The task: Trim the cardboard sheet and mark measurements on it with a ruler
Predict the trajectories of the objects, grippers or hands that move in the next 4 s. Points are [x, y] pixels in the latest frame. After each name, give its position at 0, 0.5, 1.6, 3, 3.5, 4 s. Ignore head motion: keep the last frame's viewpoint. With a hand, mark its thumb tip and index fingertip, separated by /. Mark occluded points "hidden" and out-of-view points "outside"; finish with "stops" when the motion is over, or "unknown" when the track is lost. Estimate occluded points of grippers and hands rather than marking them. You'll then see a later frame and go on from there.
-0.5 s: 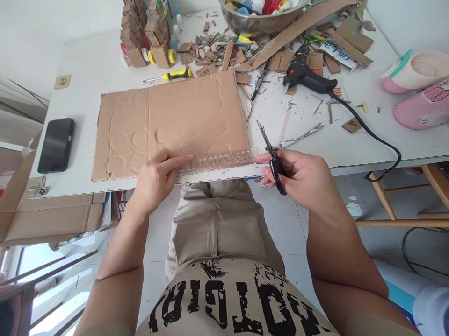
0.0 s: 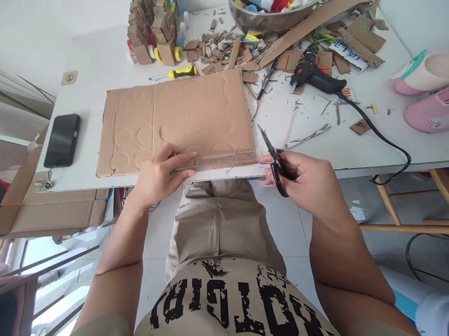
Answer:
black scissors: [275, 161] [275, 162] [271, 163] [304, 126] [291, 127] [291, 127]
black marker pen: [267, 79] [267, 79] [267, 79] [267, 79] [261, 92] [270, 36]
left hand: [191, 167]/[194, 154] [195, 169]/[194, 154] [183, 170]/[203, 166] stops
right hand: [256, 167]/[252, 163] [256, 169]/[254, 165] [265, 174]/[259, 169] [295, 116]/[311, 110] [268, 76]/[272, 94] [277, 22]/[257, 40]

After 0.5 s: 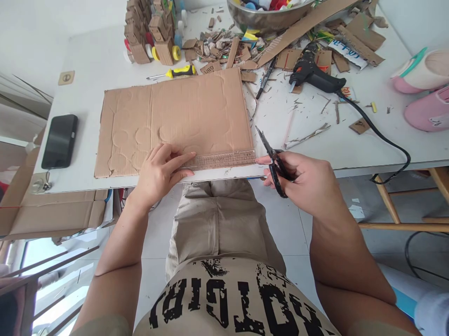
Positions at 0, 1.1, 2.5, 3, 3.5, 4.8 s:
black scissors: [274, 162] [266, 164] [305, 126] stops
black marker pen: [265, 79] [265, 79] [265, 79] [260, 91] [269, 34] [216, 132]
left hand: [194, 169]/[193, 154] [182, 170]/[202, 167] stops
right hand: [255, 168]/[253, 165] [265, 174]/[258, 169] [295, 115]/[310, 109] [267, 75]/[271, 93] [276, 19]/[255, 39] [197, 130]/[219, 144]

